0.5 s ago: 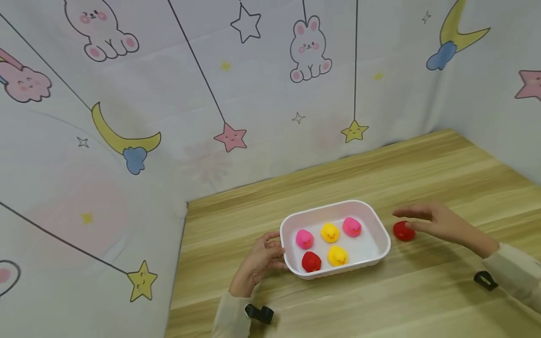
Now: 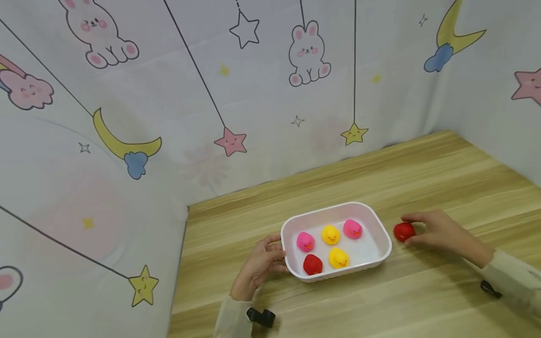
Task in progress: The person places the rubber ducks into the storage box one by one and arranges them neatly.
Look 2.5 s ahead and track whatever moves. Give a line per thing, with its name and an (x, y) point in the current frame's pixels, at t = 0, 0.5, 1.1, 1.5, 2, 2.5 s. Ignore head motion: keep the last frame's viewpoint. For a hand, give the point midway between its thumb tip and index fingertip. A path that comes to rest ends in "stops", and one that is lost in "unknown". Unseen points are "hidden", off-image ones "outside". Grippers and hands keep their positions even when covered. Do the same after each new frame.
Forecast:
red rubber duck: (404, 232) (403, 228) (402, 217) (391, 218) (373, 222) hidden
right hand: (396, 230) (395, 226) (395, 215) (384, 216) (366, 222) unknown

